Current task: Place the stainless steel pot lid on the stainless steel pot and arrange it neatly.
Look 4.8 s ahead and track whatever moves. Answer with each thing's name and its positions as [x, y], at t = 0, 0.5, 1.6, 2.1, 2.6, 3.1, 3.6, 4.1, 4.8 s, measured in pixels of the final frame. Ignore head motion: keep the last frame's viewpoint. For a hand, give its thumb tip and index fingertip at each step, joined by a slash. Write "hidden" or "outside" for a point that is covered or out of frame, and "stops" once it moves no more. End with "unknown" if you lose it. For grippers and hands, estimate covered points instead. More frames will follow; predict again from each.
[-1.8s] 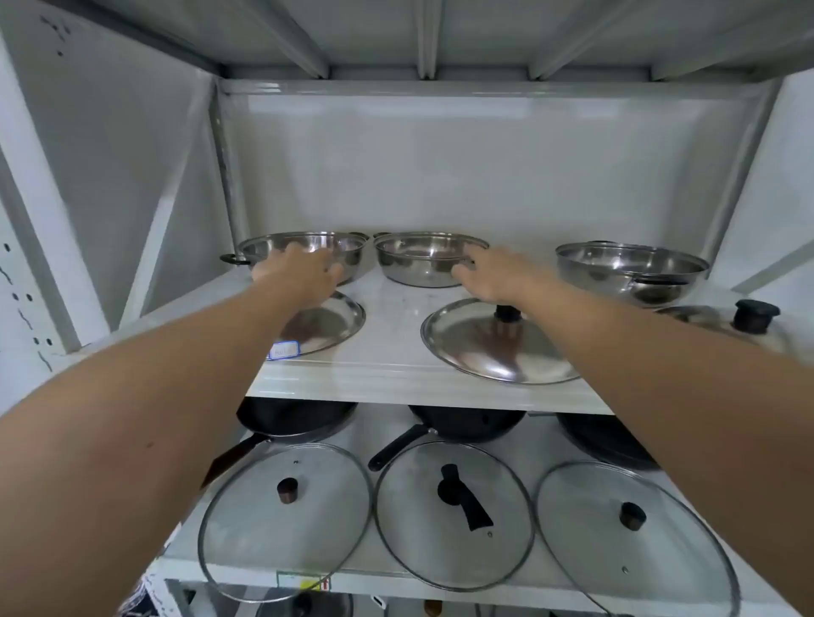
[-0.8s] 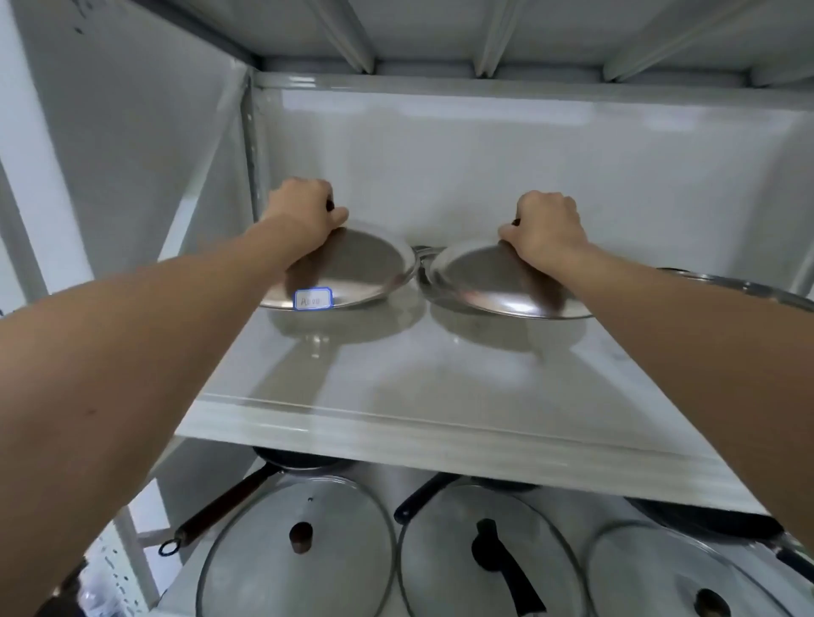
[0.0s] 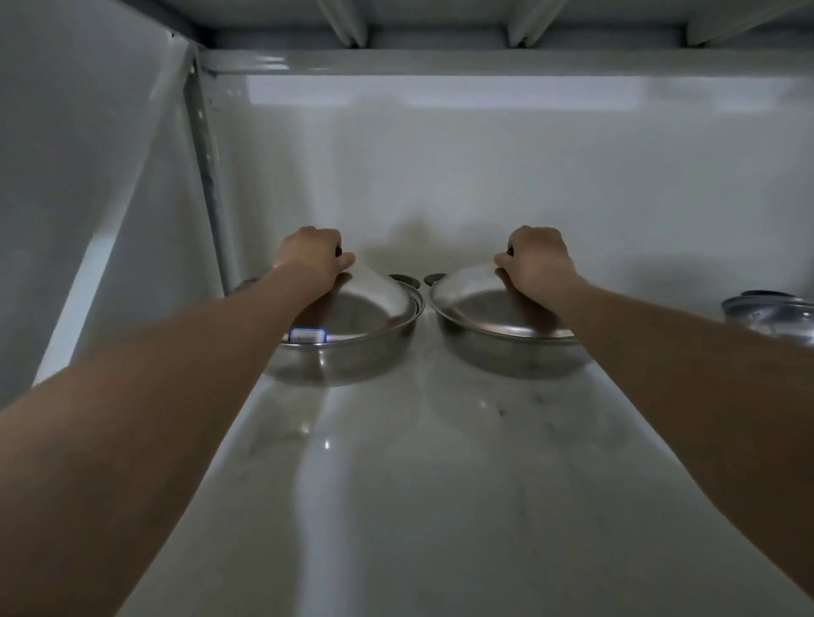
steel lid with blue sticker: [331, 307] [332, 307] [328, 281] stops
steel pot with black handles: [778, 318] [778, 318] [778, 318] [773, 343] [783, 354] outside outside outside outside
left hand: [348, 252]/[331, 256] [345, 249]/[330, 255] [722, 283]/[689, 278] outside [792, 350]/[803, 359] [781, 353]/outside [770, 356]/[812, 362] [759, 341]/[797, 351] outside/[713, 515]
right hand: [502, 253]/[514, 261] [506, 257]/[520, 265] outside outside outside outside outside outside outside

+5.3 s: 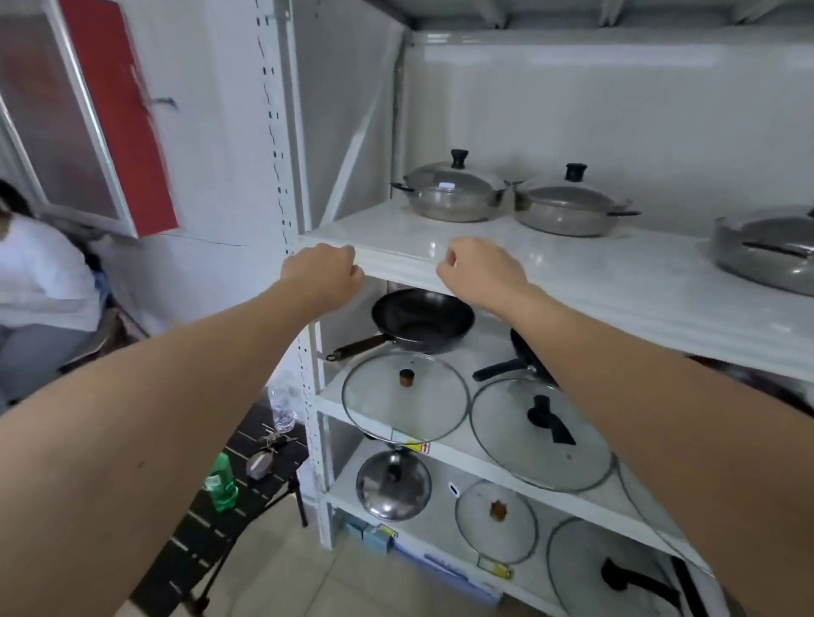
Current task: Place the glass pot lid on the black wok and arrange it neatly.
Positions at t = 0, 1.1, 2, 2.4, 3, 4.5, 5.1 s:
glass lid with wooden knob: [406, 396] [400, 402] [400, 385] [418, 340] [419, 347] stops
black wok with wooden handle: [422, 318] [422, 318] [418, 329] [415, 347] [429, 358] [423, 355] [420, 353]
left hand: [349, 261]/[338, 270] [377, 347]/[380, 339] [362, 357]/[362, 362] [352, 364]/[353, 357] [367, 364]/[360, 347] stops
right hand: [448, 260]/[453, 268] [397, 370]/[406, 364] [412, 351]/[417, 355] [414, 309]/[422, 311] [411, 318]/[418, 321] [409, 318]/[417, 317] [412, 324]/[416, 315]

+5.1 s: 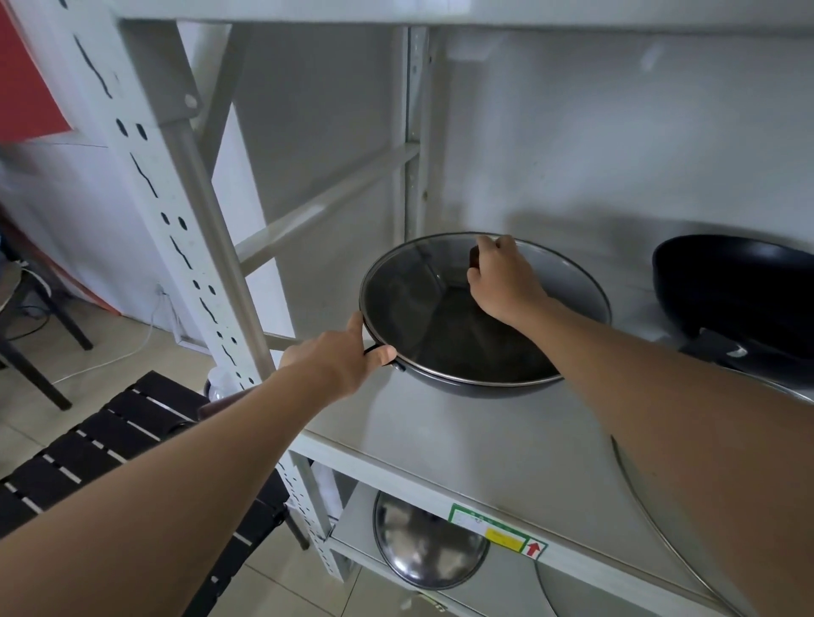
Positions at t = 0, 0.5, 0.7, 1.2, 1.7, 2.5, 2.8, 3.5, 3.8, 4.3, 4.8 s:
glass lid with black stand handle: [680, 509] [680, 509] [680, 509] [762, 504] outside outside outside outside stops
black wok with black handle: [740, 293] [740, 293] [740, 293] [740, 293] [770, 308] outside outside outside stops
left hand: [394, 344]/[369, 311] [454, 337]/[421, 301] [612, 361]/[568, 323] [719, 361]/[693, 340] [705, 352]/[679, 348] [688, 398]/[665, 368] [687, 378]/[655, 355] outside outside outside outside
right hand: [475, 262]/[479, 243] [540, 283]/[545, 261] [697, 311]/[702, 291] [784, 420]/[800, 407] outside outside outside outside outside outside outside

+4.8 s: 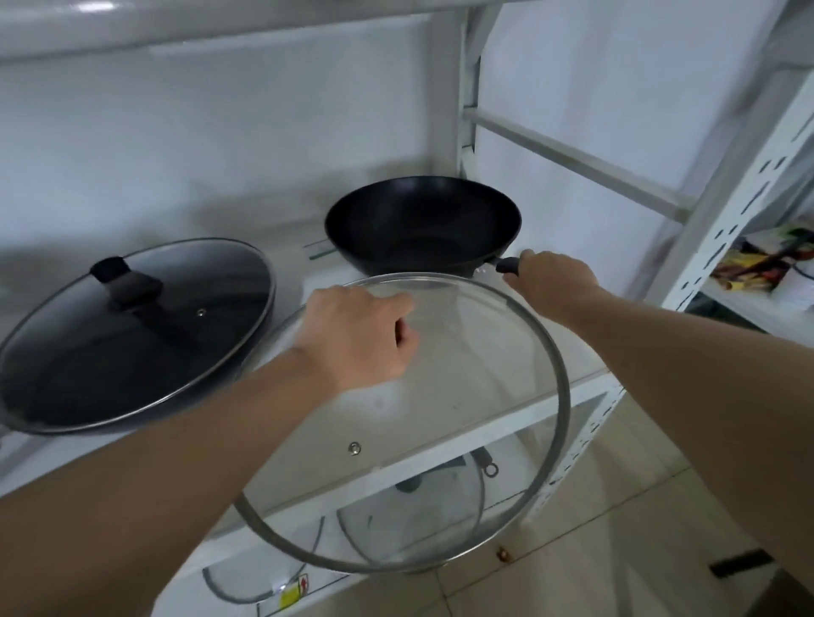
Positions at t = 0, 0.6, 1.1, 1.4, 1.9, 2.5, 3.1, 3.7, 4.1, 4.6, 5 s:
glass lid with dark wooden knob: [397, 420] [383, 308] [400, 258] [409, 254] stops
deep black wok with black handle: [424, 226] [420, 257] [412, 257] [413, 262] [409, 268] [408, 267] [412, 264] [410, 265] [414, 270] stops
left hand: [403, 318]/[392, 322] [409, 223]/[396, 230] [411, 190]/[391, 192] [427, 193]/[407, 194] [425, 194]/[406, 196] [430, 202]/[410, 195] [430, 199]/[413, 196] [432, 201]/[412, 192] [426, 211]/[410, 194] [235, 272]/[229, 276] outside
right hand: [509, 268]/[532, 266] [522, 302]/[533, 295] [519, 299]/[518, 281] [529, 304]/[534, 304] [510, 291]/[524, 278] [511, 293]/[525, 274] [511, 290]/[526, 270] [512, 291]/[528, 266] [489, 244]/[503, 224] [293, 288]/[318, 283] outside

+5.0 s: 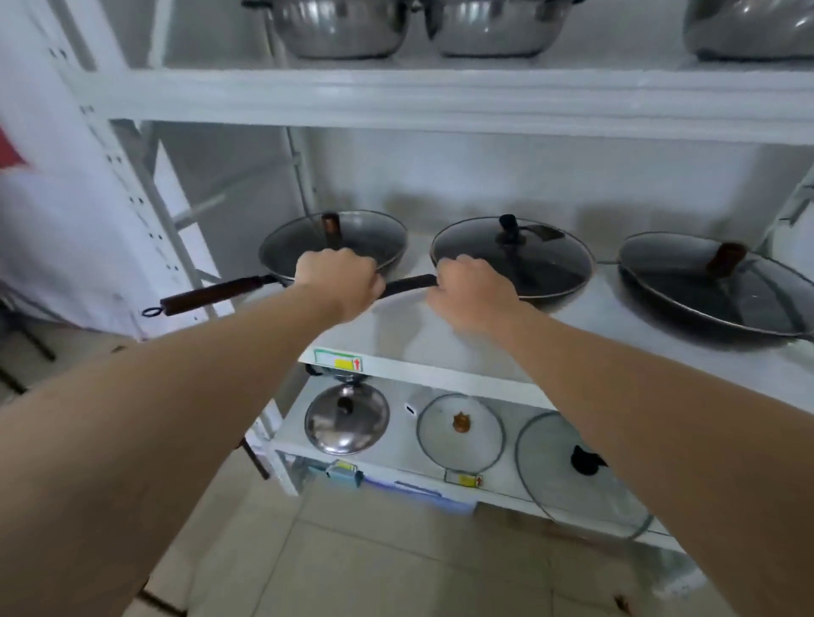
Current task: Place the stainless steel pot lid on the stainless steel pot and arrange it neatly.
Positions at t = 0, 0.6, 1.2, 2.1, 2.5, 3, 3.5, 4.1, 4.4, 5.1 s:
domed steel lid with black knob: [346, 417] [346, 417] [346, 417] [348, 423] [354, 426] [353, 408] [347, 397] stops
small steel pot with black handles: [333, 371] [333, 371] [333, 371] [352, 356] [350, 361] [346, 396] [349, 409] stops
left hand: [378, 270]/[365, 277] [299, 405]/[281, 414] [311, 410]/[300, 410] [321, 375]/[320, 367] [322, 377]/[321, 375] [308, 411]/[305, 408] [300, 405]/[298, 412] [295, 406]/[297, 407] [293, 405]/[295, 401] [295, 399]/[296, 398]
right hand: [436, 282]/[443, 282] [343, 409]/[348, 413] [356, 402]/[358, 403] [334, 394]/[340, 386] [338, 401]/[341, 401] [337, 389]/[344, 386] [338, 375]/[341, 371] stops

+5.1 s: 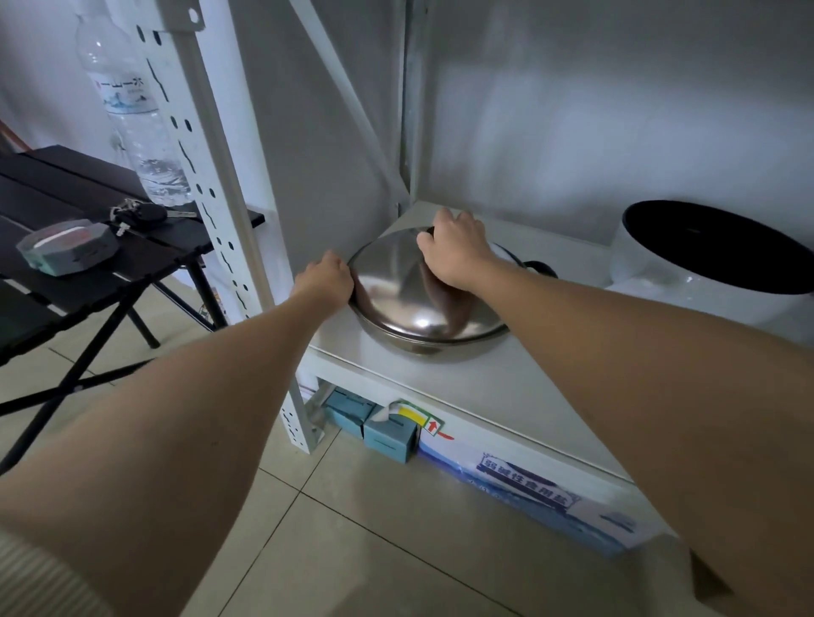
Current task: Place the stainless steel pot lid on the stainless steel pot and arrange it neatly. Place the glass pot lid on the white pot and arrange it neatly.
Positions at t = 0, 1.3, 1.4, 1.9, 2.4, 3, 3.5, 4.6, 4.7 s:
small steel pot with black handles: [435, 312] [432, 278] [432, 278] [432, 278] [432, 278] [432, 278] [432, 278] hidden hidden
small glass lid with gold crown knob: hidden [689, 401] [692, 400] outside [768, 282] [743, 289] [740, 286] [762, 286] [762, 286]
white pot with black interior: [715, 265] [712, 264] [711, 264] [702, 290] [704, 312] [702, 317] [706, 314] [737, 321] [737, 321]
left hand: [331, 264]/[331, 268] [663, 284]/[639, 262] [663, 287]/[637, 269] [655, 297]/[626, 282] [603, 253]/[606, 262] [623, 236]/[616, 247] [613, 244]/[608, 251] outside outside
right hand: [430, 227]/[442, 226] [696, 352]/[697, 361] [704, 339]/[695, 333] outside [766, 218]/[780, 219] [738, 229]/[761, 224] [735, 227]/[755, 227] outside outside

